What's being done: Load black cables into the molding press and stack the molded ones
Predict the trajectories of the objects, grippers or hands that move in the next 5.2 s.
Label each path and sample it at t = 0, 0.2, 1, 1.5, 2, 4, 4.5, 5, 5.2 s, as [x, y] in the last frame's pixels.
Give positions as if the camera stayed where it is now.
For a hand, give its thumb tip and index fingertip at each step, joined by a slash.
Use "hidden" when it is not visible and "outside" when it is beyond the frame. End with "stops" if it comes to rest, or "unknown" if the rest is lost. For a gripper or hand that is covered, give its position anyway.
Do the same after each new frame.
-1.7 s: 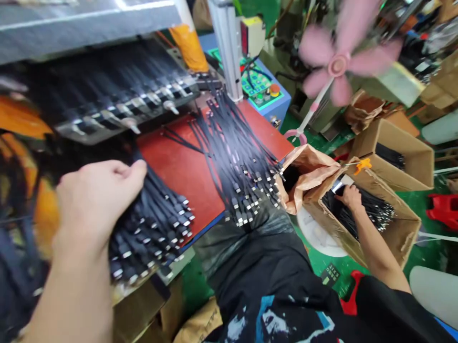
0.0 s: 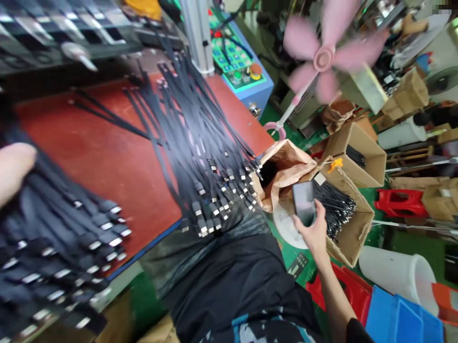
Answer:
black smartphone: [304, 202] [325, 186] hidden hidden hidden [316, 191] stops
bunch of molded black cables: [57, 11] [57, 11] [57, 11] [57, 11] [57, 11] [207, 201] [224, 261] hidden hidden
right hand: [295, 215]/[313, 200] [317, 194]/[330, 193] [273, 138]/[273, 131] [238, 110]/[240, 115] [237, 109]/[239, 114] [268, 104]/[256, 98] [265, 231]/[234, 226] unknown

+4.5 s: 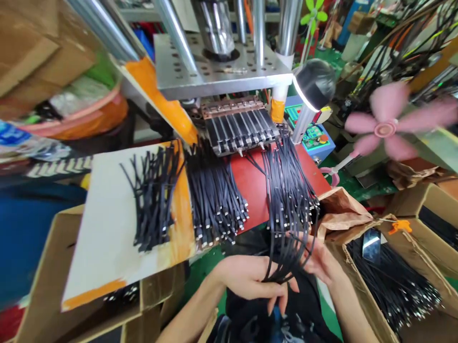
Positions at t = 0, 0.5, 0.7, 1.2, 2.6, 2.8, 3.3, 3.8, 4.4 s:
bunch of molded black cables: [288, 253] [171, 210] [161, 198] [155, 195] stops
pair of flat black cables: hidden hidden hidden hidden [254, 226] [263, 235] [257, 229] [246, 203] [224, 187]
left hand: [289, 292]/[291, 303] [154, 258]/[170, 242] [134, 251]/[135, 235] [227, 254]/[236, 246] [260, 236]/[270, 237] [261, 232]/[276, 238] [263, 246]/[273, 262] [252, 194]/[256, 201] [229, 162]/[234, 168]
right hand: [317, 246]/[292, 238] [139, 193]/[152, 204] [167, 183]/[176, 178] [247, 209]/[250, 214] [278, 244]/[274, 255] [269, 283]/[268, 299] [260, 220]/[253, 229] [257, 224]/[250, 229] [242, 228]/[254, 234]

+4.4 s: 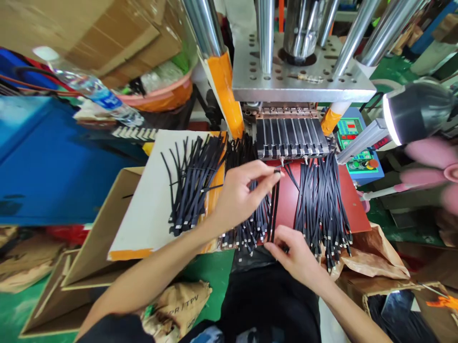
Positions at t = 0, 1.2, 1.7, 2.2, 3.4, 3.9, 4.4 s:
pair of flat black cables: [274, 208] [266, 131] stops
pair of flat black cables: hidden hidden hidden hidden [284, 207] [299, 236] [286, 214]
left hand: [280, 177]/[282, 183] [270, 167]/[274, 149] [274, 151]/[273, 131] [263, 124]/[266, 118] [294, 220]/[288, 233] [310, 219]/[307, 236] [288, 229]/[287, 224]
right hand: [268, 243]/[279, 254] [266, 124]/[266, 122] [282, 132]/[271, 125] [284, 123]/[275, 115] [315, 203]/[317, 213] [303, 243]/[309, 249] [280, 228]/[281, 241]

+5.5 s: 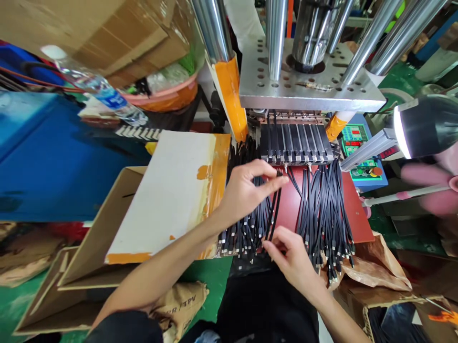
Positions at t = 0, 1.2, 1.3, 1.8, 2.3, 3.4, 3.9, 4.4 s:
pair of flat black cables: [273, 210] [287, 132] [288, 131] [287, 133] [287, 139] [289, 135] stops
pair of flat black cables: hidden hidden hidden hidden hidden [284, 214] [282, 221] [296, 217]
left hand: [288, 180]/[279, 186] [289, 171]/[293, 156] [291, 173]/[293, 155] [289, 148]/[290, 133] [287, 120]/[285, 121] [283, 223]/[278, 237] [288, 253]/[275, 272] [296, 234]/[295, 227]
right hand: [266, 241]/[275, 254] [288, 129]/[288, 125] [297, 136]/[289, 128] [296, 135]/[289, 129] [294, 116]/[289, 115] [288, 241]/[294, 252] [281, 257]/[289, 262] [291, 238]/[296, 255]

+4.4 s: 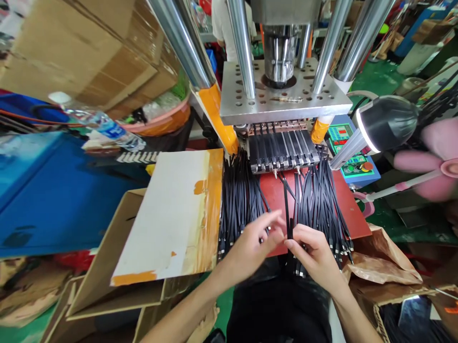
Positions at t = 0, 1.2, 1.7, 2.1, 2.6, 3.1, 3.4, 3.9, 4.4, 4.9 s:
pair of flat black cables: [288, 219] [274, 202] [287, 146] [290, 146] [293, 146] [293, 147] [291, 146] [291, 147] [287, 143] [287, 143]
left hand: [288, 235]/[289, 228] [280, 163]/[277, 174] [277, 142]/[280, 131] [284, 169]/[290, 158] [291, 166]/[292, 158] [298, 176]/[296, 156] [290, 153]/[290, 139] unknown
right hand: [285, 240]/[292, 256] [270, 242]/[281, 255] [285, 143]/[296, 149] [283, 140]/[289, 147] [288, 141]/[291, 143] [304, 147]/[292, 143] [300, 142]/[291, 137] [296, 131]/[289, 126] [303, 217]/[305, 226] [309, 229]/[313, 239]

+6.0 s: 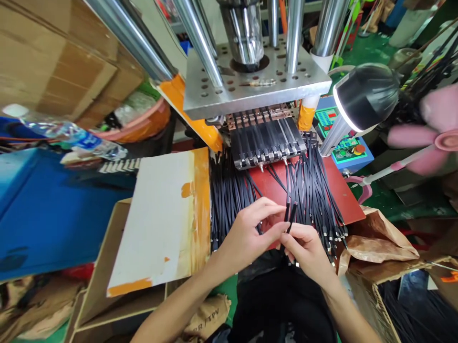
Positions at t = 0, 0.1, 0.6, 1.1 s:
pair of flat black cables: [289, 219] [289, 221] [284, 223] [278, 221]
left hand: [288, 226]/[288, 222] [294, 219]/[289, 230] [292, 224]/[286, 228] [290, 212]/[282, 218]
right hand: [279, 234]/[286, 255] [280, 233]/[287, 254] [280, 233]/[272, 243] [279, 223]/[280, 239]

